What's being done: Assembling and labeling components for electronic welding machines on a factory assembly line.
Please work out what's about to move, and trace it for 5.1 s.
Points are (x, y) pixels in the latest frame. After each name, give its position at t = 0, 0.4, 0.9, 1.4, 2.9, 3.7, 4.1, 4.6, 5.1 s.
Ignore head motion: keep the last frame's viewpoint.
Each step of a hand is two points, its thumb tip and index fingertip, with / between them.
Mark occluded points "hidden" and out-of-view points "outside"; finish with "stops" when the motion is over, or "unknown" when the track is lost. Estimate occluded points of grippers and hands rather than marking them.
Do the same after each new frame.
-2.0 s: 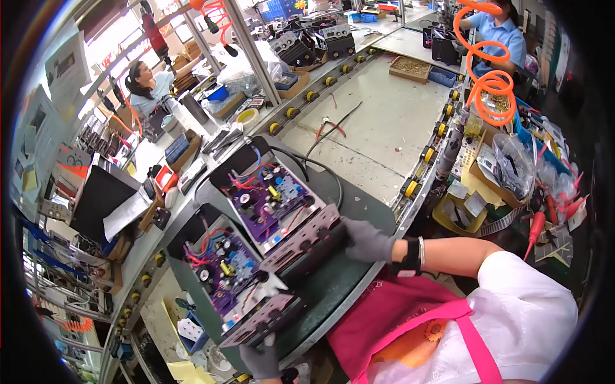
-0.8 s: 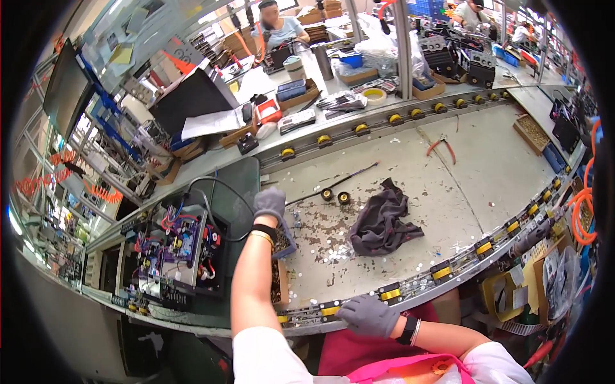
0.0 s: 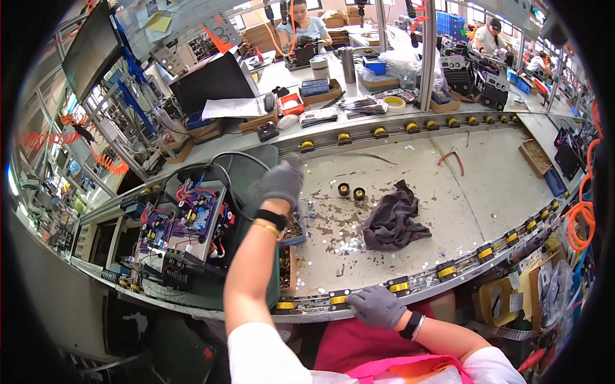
dark green pallet board: (226, 230) (226, 230) (224, 234) (207, 233) hidden hidden hidden hidden hidden
open welding machine with purple circuit board: (202, 228) (202, 228) (202, 228) (188, 230) hidden hidden hidden hidden hidden
black power cable: (264, 168) (252, 192) (264, 213) (238, 215) hidden hidden hidden hidden hidden
white sheet of red triangle stickers: hidden hidden hidden hidden (339, 296) (394, 306) (405, 310) (397, 306) (388, 321)
left hand: (297, 165)/(288, 169) (166, 205)/(149, 206) (282, 281)/(260, 264) (251, 280)/(233, 260) (327, 295)/(325, 276) (392, 310)/(393, 302) (394, 316)/(398, 310) (388, 315)/(390, 305) (387, 336)/(391, 316)
right hand: (354, 308)/(351, 301) (354, 306)/(352, 298) (353, 306)/(352, 301) (355, 303)/(356, 298) (350, 300)/(347, 280) (399, 309)/(405, 297) (404, 315)/(412, 308) (405, 317)/(414, 311) (378, 318)/(370, 303)

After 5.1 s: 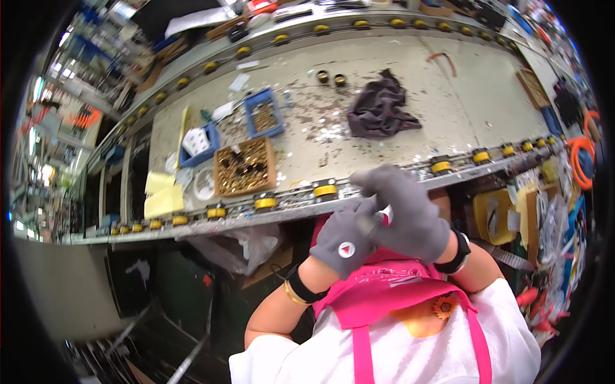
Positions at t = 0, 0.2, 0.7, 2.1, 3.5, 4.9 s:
white sheet of red triangle stickers: (382, 213) (279, 243) hidden hidden hidden hidden
white sheet of red triangle stickers: (196, 141) (196, 141) (196, 141) (237, 117) (444, 155) (395, 188)
left hand: (381, 234)/(384, 209) (262, 246)/(261, 250) (189, 184)/(192, 187) (233, 122)/(229, 124) (398, 137)/(388, 129) (377, 222)/(382, 208)
right hand: (370, 208)/(359, 186) (393, 175)/(387, 161) (387, 180)/(382, 174) (378, 189)/(375, 182) (456, 156)/(464, 136) (396, 187)/(381, 160)

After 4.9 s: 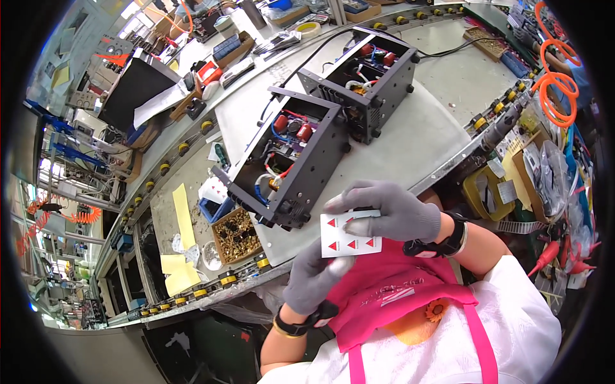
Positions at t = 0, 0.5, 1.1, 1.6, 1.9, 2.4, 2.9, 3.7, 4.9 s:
white sheet of red triangle stickers: (350, 233) (344, 237) (330, 249) (302, 238) (345, 247) (345, 233) (336, 235) (203, 234) hidden
left hand: (348, 263)/(352, 247) (339, 245)/(339, 233) (343, 256)/(335, 242) (321, 243)/(313, 232) (336, 252)/(338, 246) (339, 244)/(339, 233) (352, 237)/(339, 238) (194, 239)/(194, 235) (285, 178)/(258, 159)
right hand: (353, 230)/(332, 211) (365, 245)/(354, 228) (346, 246)/(349, 235) (325, 238)/(319, 229) (292, 120)/(295, 116) (295, 121)/(280, 109) (346, 238)/(344, 225) (384, 54)/(386, 53) (502, 200)/(512, 183)

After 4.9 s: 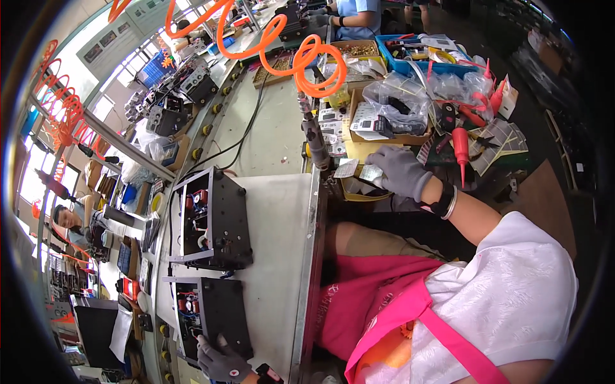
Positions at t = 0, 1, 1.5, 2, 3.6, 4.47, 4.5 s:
open black welding machine chassis: (211, 317) (207, 319) (207, 319) (198, 319) (209, 312) (205, 323) (205, 323)
pinkish silver rectangular label: (371, 174) (308, 297) (253, 311) (232, 306) (227, 305) hidden hidden
pinkish silver rectangular label: (346, 168) (346, 168) (346, 168) (346, 168) (346, 168) (332, 184) (327, 190)
left hand: (222, 335)/(198, 337) (299, 300)/(307, 295) (240, 340)/(210, 347) (231, 317)/(200, 312) (226, 323)/(201, 310) (228, 229)/(212, 231) (229, 231)/(213, 232)
right hand: (372, 181)/(365, 162) (335, 294)/(317, 296) (250, 309)/(256, 310) (229, 305)/(243, 300) (248, 299)/(249, 300) (342, 179)/(335, 180) (338, 183)/(331, 184)

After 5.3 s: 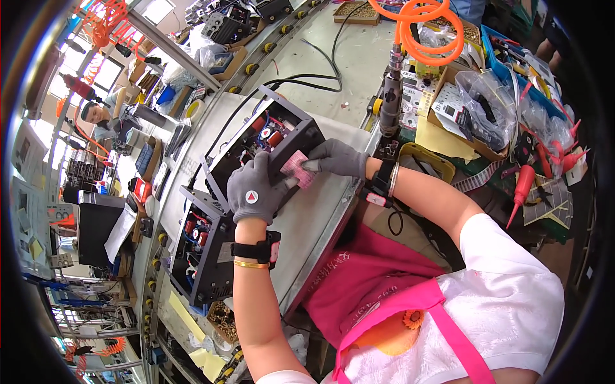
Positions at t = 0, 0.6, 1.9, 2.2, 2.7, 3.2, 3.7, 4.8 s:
open black welding machine chassis: (267, 154) (268, 154) (280, 159) (298, 158) (327, 158) stops
pinkish silver rectangular label: (300, 169) (303, 170) (297, 174) (304, 173) (323, 171) stops
long strip of barcode labels: (477, 179) (477, 179) (477, 179) (478, 178) (509, 180) (538, 183) (547, 170) (558, 157)
black handheld barcode scanner: (523, 146) (523, 146) (523, 146) (523, 146) (523, 146) (523, 146) (516, 134) (560, 217)
left hand: (296, 184)/(267, 158) (288, 174)/(265, 157) (272, 182)/(262, 173) (284, 173)/(262, 158) (442, 228)/(451, 216) (462, 236)/(472, 215) (467, 238)/(476, 218) (492, 235)/(494, 208)
right hand: (305, 168)/(307, 169) (306, 166)/(311, 169) (396, 214)/(389, 219) (446, 208)/(447, 202) (468, 210)/(463, 207) (538, 169)/(541, 161) (512, 143)/(527, 128) (543, 223)/(554, 193)

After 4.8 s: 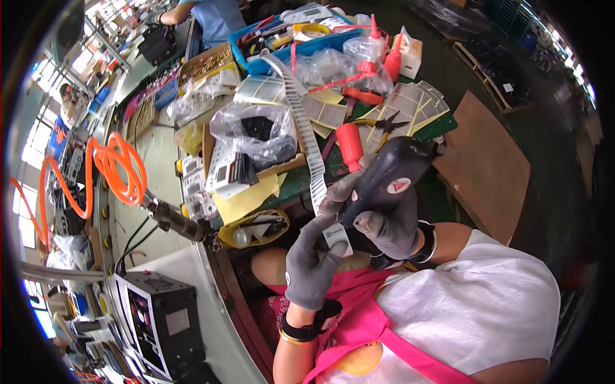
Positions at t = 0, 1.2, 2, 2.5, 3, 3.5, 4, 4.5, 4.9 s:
long strip of barcode labels: (307, 139) (300, 169) (300, 161) (300, 161) (300, 155) (304, 156) (284, 162) (284, 151) (281, 144)
black handheld barcode scanner: (389, 178) (372, 212) (373, 219) (372, 217) (373, 210) (388, 170) (398, 164) (405, 163) (397, 167)
left hand: (344, 244)/(328, 217) (350, 246)/(338, 218) (350, 248)/(337, 217) (350, 248)/(336, 219) (353, 247)/(344, 227) (332, 247)/(324, 214) (328, 277)/(315, 242) (337, 243)/(326, 207) (339, 227)/(331, 202)
right hand: (361, 220)/(361, 157) (355, 247)/(357, 189) (345, 254)/(351, 201) (345, 258)/(349, 203) (347, 246)/(350, 192) (363, 199)/(371, 142) (370, 194)/(375, 139) (372, 182)/(372, 140) (366, 185)/(364, 144)

